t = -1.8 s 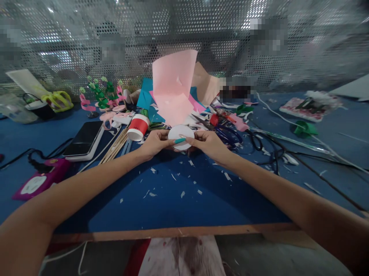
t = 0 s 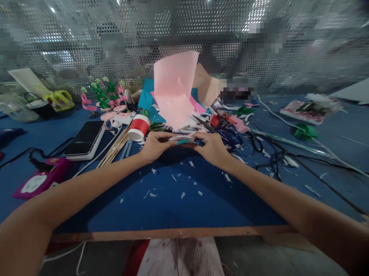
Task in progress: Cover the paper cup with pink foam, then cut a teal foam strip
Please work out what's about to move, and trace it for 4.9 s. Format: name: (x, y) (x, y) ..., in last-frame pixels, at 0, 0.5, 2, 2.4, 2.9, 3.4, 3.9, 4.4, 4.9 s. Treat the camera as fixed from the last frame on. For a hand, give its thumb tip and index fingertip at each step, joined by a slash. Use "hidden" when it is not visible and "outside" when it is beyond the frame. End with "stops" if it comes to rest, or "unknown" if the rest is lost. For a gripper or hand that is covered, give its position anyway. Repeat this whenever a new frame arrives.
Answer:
left hand: (180, 143)/(181, 137) (171, 139)/(181, 139) (180, 139)/(177, 142) (181, 139)/(179, 142) (184, 140)/(178, 148) (183, 141)/(178, 147) (182, 137)/(178, 144) (183, 141)/(179, 145) (182, 138)/(177, 147)
right hand: (185, 142)/(190, 144) (198, 124)/(189, 137) (186, 138)/(197, 141) (186, 137)/(196, 141) (186, 139)/(190, 144) (186, 138)/(188, 143) (182, 148)/(187, 152) (186, 138)/(188, 151) (186, 135)/(192, 151)

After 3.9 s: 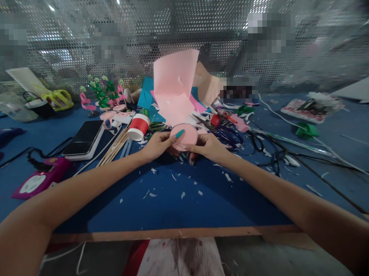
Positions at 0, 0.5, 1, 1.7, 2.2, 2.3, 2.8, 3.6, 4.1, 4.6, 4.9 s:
left hand: (182, 136)/(179, 143) (183, 140)/(179, 145) (182, 138)/(177, 147) (185, 148)/(181, 146) (180, 136)/(177, 146) (178, 135)/(176, 146) (180, 136)/(173, 146) (181, 134)/(172, 146) (182, 135)/(172, 146) (182, 137)/(172, 147) (182, 138)/(174, 146)
right hand: (182, 148)/(188, 152) (187, 137)/(189, 151) (187, 134)/(193, 150) (184, 141)/(190, 154) (184, 143)/(194, 159) (183, 144)/(194, 159) (183, 146)/(194, 160) (198, 132)/(193, 155) (182, 147)/(191, 154) (181, 154)/(190, 155) (181, 152)/(191, 155)

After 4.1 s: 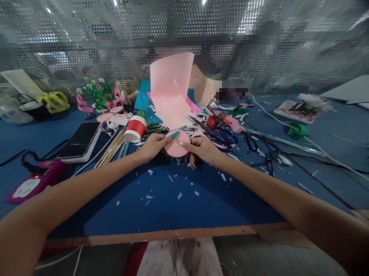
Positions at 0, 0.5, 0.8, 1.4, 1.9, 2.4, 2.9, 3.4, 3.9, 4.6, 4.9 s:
left hand: (178, 136)/(169, 147) (178, 138)/(168, 148) (178, 139)/(171, 147) (179, 141)/(173, 149) (180, 142)/(174, 152) (183, 146)/(175, 153) (183, 148)/(175, 155) (182, 151)/(174, 157) (183, 154)/(175, 155) stops
right hand: (178, 148)/(187, 155) (177, 155)/(186, 156) (177, 153)/(187, 156) (183, 142)/(195, 158) (189, 134)/(192, 151) (186, 136)/(192, 155) (187, 136)/(189, 146) (182, 143)/(187, 157) (182, 142)/(186, 152) (180, 147)/(187, 154) (181, 146)/(190, 153)

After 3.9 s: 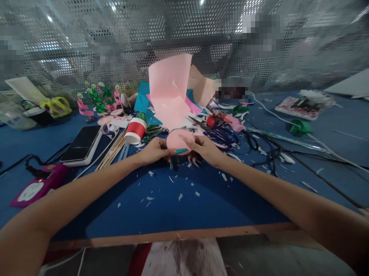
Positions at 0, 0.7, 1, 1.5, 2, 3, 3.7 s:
round pink foam and white paper disc: (180, 142) (178, 141) (179, 140) (188, 126) (191, 125) (191, 125) (181, 136)
left hand: (182, 155)/(174, 156) (179, 157)/(174, 158) (181, 156)/(175, 157) (167, 130)/(165, 135) (166, 131)/(162, 138) (169, 132)/(160, 143) (180, 149)/(175, 152)
right hand: (180, 143)/(185, 152) (179, 147)/(186, 155) (179, 147)/(188, 153) (190, 128)/(193, 146) (193, 122)/(204, 143) (192, 124)/(196, 142) (181, 143)/(190, 154)

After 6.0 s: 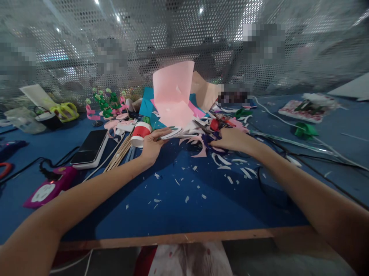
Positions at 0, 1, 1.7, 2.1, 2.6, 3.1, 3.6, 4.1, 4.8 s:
scissors with dark blue handles: (211, 134) (208, 121) (198, 136) stops
right hand: (209, 141)/(218, 142) (206, 127)/(209, 128) (196, 142)/(201, 136) (195, 142)/(200, 140) (194, 144)/(199, 142) (194, 143)/(200, 142) (195, 143)/(201, 143) (196, 144)/(201, 139) (199, 143)/(202, 137)

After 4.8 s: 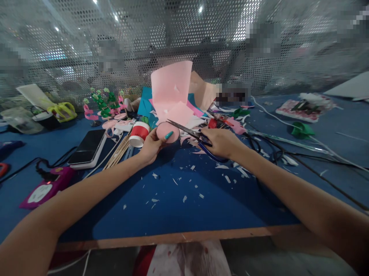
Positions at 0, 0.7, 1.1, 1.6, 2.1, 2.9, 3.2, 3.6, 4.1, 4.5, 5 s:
right hand: (197, 142)/(199, 137) (197, 141)/(202, 138) (196, 145)/(202, 141) (199, 145)/(202, 140) (198, 146)/(201, 140) (200, 143)/(201, 139) (201, 142)/(203, 139) (199, 145)/(203, 140) (199, 144)/(204, 141) (202, 137)/(204, 135) (199, 142)/(205, 136)

